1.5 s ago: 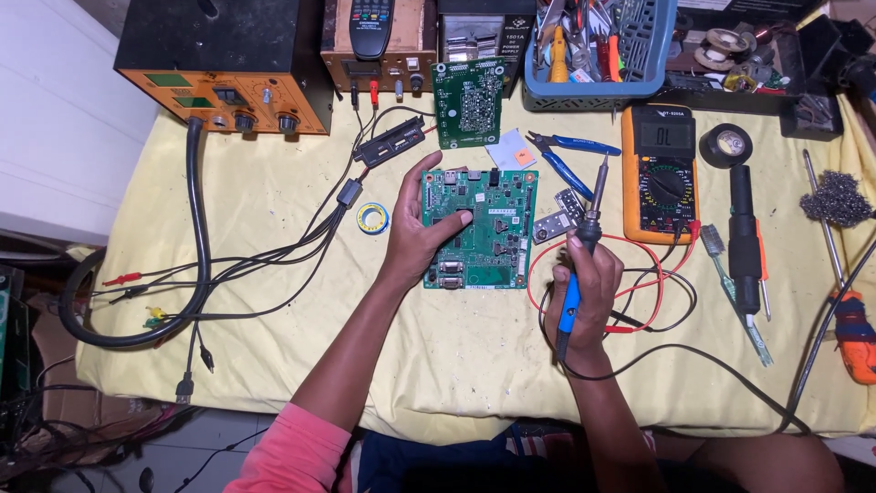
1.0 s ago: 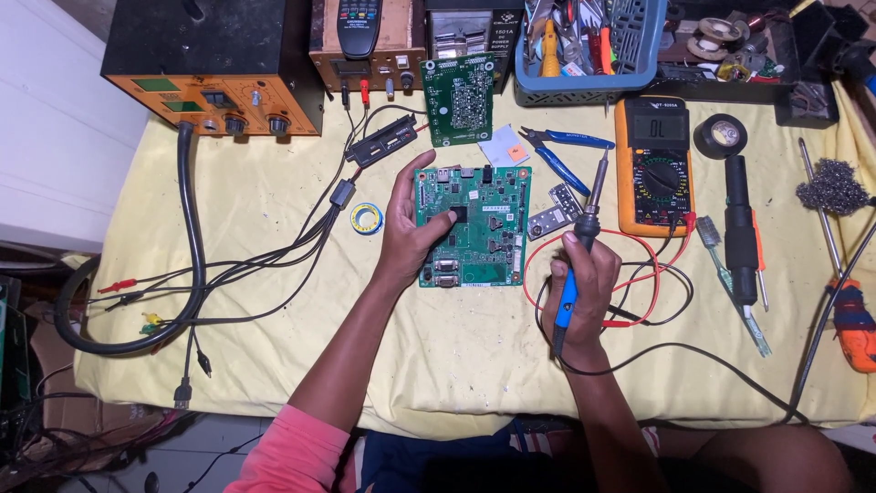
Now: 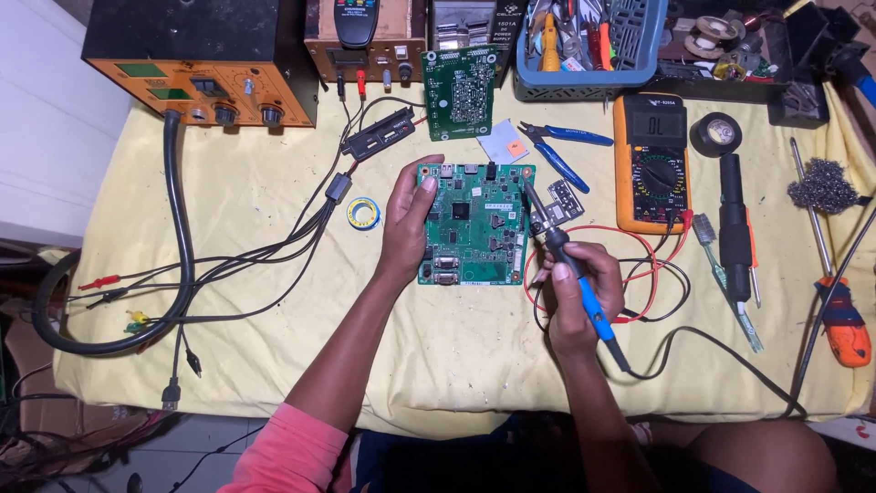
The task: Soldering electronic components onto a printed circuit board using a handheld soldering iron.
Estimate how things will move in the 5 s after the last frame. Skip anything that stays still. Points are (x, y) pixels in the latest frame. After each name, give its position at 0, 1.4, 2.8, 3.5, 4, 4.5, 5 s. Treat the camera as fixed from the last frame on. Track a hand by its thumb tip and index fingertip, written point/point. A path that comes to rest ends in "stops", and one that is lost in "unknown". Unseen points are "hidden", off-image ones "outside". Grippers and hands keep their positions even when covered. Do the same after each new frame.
green circuit board with ports: (474, 225) (473, 225) (474, 225) (474, 224) (475, 236) (466, 247) (467, 254)
blue-handled soldering iron: (574, 271) (542, 278) (548, 278) (570, 264) (574, 264) stops
left hand: (424, 180)/(433, 155) (425, 180)/(436, 164) (421, 179)/(432, 164) (429, 182)/(435, 164) (436, 188)/(437, 170) (442, 209)/(418, 180) (443, 226)/(423, 197)
right hand: (562, 264)/(570, 250) (533, 274)/(530, 262) (544, 277)/(540, 261) (550, 265)/(564, 245) stops

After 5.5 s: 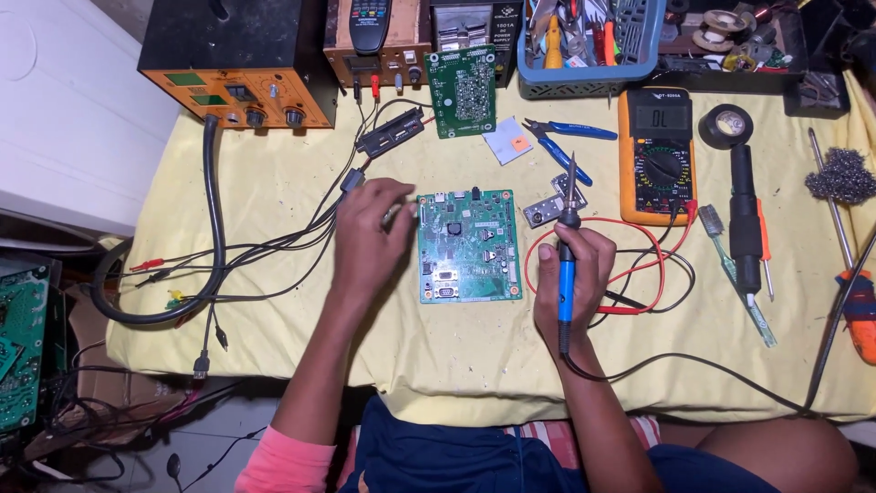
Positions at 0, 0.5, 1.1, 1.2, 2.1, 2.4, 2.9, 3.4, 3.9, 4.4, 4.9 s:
blue-handled soldering iron: (567, 249) (560, 251) (544, 211) (545, 203) (533, 263) stops
blue and yellow solder wire spool: (389, 216) (405, 190) (469, 204) (462, 202) (436, 205) (432, 202) (432, 199) (438, 202) (442, 204) stops
left hand: (414, 205)/(415, 191) (411, 192)/(412, 165) (495, 206)/(498, 189) (487, 199)/(493, 190) (456, 208)/(449, 206) (452, 205)/(447, 203) (456, 204)/(448, 202) (464, 210)/(455, 207) stops
right hand: (543, 247)/(554, 228) (535, 250)/(544, 230) (507, 198)/(518, 200) (510, 188)/(520, 189) (524, 250)/(531, 249) (521, 250)/(527, 249) (528, 250)/(533, 249) (525, 253)/(531, 251) stops

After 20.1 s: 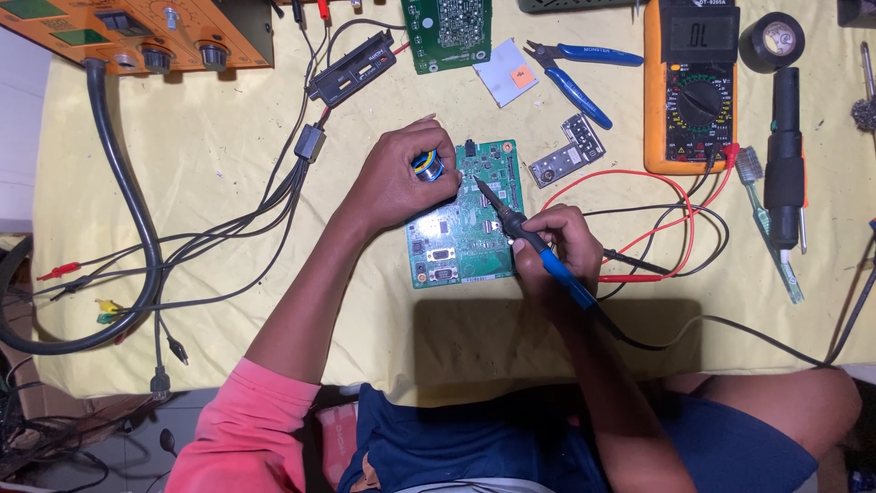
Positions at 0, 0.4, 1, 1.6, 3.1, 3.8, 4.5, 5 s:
blue-handled soldering iron: (537, 246) (536, 247) (538, 247) (540, 247) (543, 248) (589, 244) (642, 315) (638, 306)
blue and yellow solder wire spool: (427, 166) (427, 166) (427, 166) (428, 166) (428, 165) (412, 144) (386, 169) (420, 146)
left hand: (462, 181)/(448, 174) (463, 180)/(449, 175) (462, 181)/(450, 174) (462, 181)/(450, 173) (461, 181)/(449, 174) (464, 138)/(451, 121) (429, 148)/(412, 163) (469, 148)/(439, 140)
right hand: (523, 241)/(533, 230) (521, 240)/(530, 229) (524, 242)/(532, 232) (526, 240)/(536, 232) (529, 241)/(541, 232) (565, 238)/(570, 223) (613, 311)/(621, 284) (605, 299)/(599, 286)

